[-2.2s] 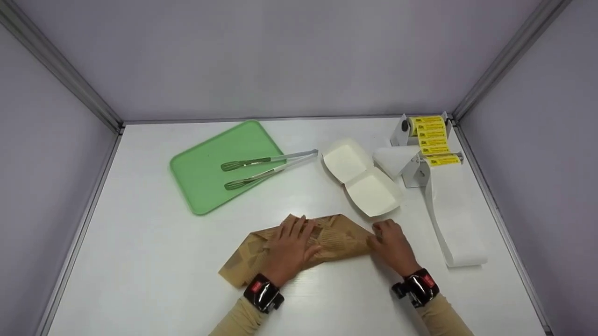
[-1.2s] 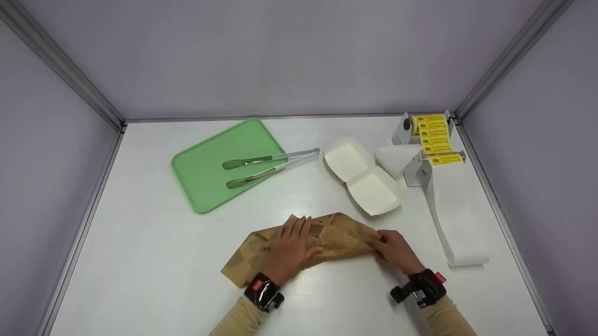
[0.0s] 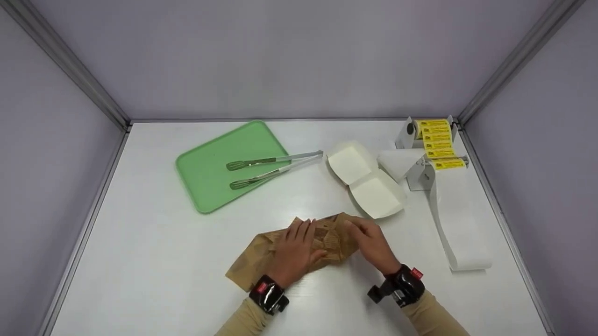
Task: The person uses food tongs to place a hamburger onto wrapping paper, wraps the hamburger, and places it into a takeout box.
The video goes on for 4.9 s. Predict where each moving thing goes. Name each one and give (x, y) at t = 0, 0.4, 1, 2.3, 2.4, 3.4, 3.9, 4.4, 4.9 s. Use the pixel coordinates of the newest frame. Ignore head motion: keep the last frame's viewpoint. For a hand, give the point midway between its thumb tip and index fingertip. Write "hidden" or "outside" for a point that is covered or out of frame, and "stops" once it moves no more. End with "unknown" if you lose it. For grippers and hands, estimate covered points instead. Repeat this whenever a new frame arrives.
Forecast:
left hand: (322, 234) (322, 233) (314, 236) (251, 256) (251, 260) (247, 262) (267, 247) (298, 236) (314, 231)
right hand: (342, 219) (323, 223) (303, 244) (299, 234) (299, 233) (303, 235) (299, 237) (304, 233) (303, 233)

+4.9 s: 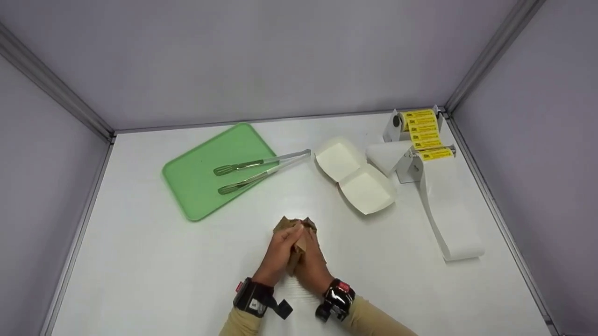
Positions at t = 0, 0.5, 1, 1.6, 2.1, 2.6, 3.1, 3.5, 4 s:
left hand: (304, 232) (304, 231) (318, 236) (320, 245) (316, 241) stops
right hand: (294, 233) (305, 231) (312, 229) (319, 234) (316, 243) (316, 246) (346, 227) (383, 194) (413, 163)

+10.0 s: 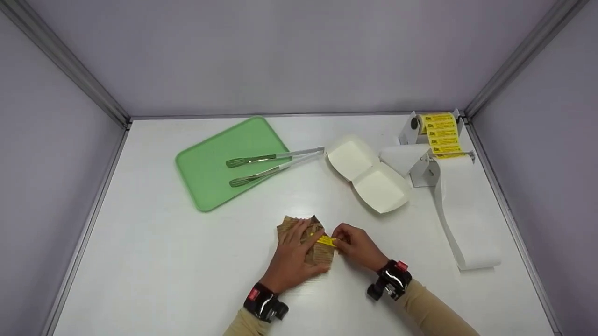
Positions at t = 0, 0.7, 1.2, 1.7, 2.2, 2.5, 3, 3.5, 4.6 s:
yellow sticker label: (326, 241) (318, 236) (313, 232) (314, 232) (317, 237) (318, 239) (320, 240) (318, 239) (311, 245)
white and red clamshell takeout box: (367, 174) (367, 174) (367, 174) (367, 174) (367, 174) (367, 174) (369, 178) (365, 193) (358, 209)
left hand: (327, 246) (314, 243) (313, 239) (312, 240) (315, 245) (319, 248) (319, 246) (317, 248) (288, 254)
right hand: (332, 239) (323, 237) (322, 235) (314, 230) (327, 235) (359, 215) (376, 217) (360, 232) (316, 256)

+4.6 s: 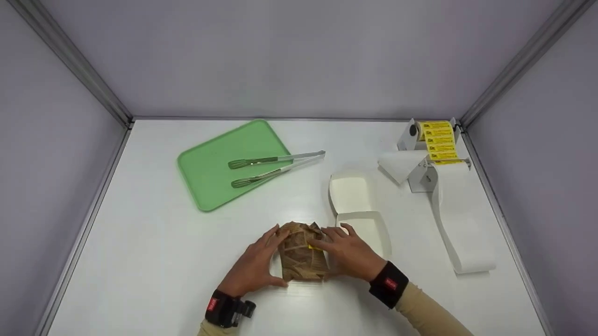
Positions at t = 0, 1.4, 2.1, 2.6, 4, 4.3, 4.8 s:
hamburger in brown wrapping paper: (303, 251) (316, 238) (374, 226) (371, 228) (347, 230) (336, 229) (330, 231)
white and red clamshell takeout box: (358, 215) (358, 215) (358, 215) (359, 207) (339, 210) (330, 209) (325, 210)
left hand: (289, 255) (300, 238) (352, 227) (351, 228) (333, 220) (306, 195) (302, 191)
right hand: (316, 258) (325, 246) (374, 234) (370, 237) (349, 233) (340, 232) (334, 234)

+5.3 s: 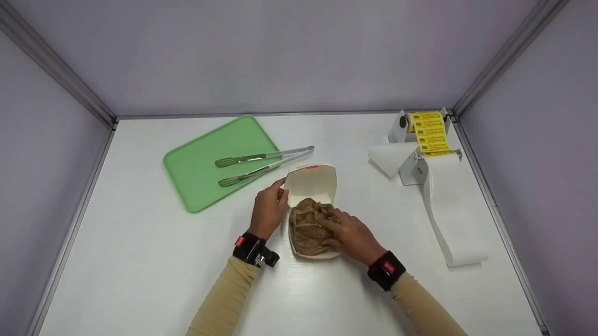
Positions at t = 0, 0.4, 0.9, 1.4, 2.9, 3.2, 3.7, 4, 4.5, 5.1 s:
white and red clamshell takeout box: (313, 208) (310, 211) (310, 220) (311, 223) (313, 211) (313, 209) (313, 209) (314, 209) (314, 210) (311, 213)
left hand: (289, 182) (288, 185) (290, 195) (293, 211) (306, 210) (304, 205) (307, 211) (306, 211) (306, 212) (306, 221)
right hand: (320, 228) (321, 226) (337, 225) (334, 231) (328, 206) (330, 204) (328, 203) (326, 203) (324, 209) (327, 224)

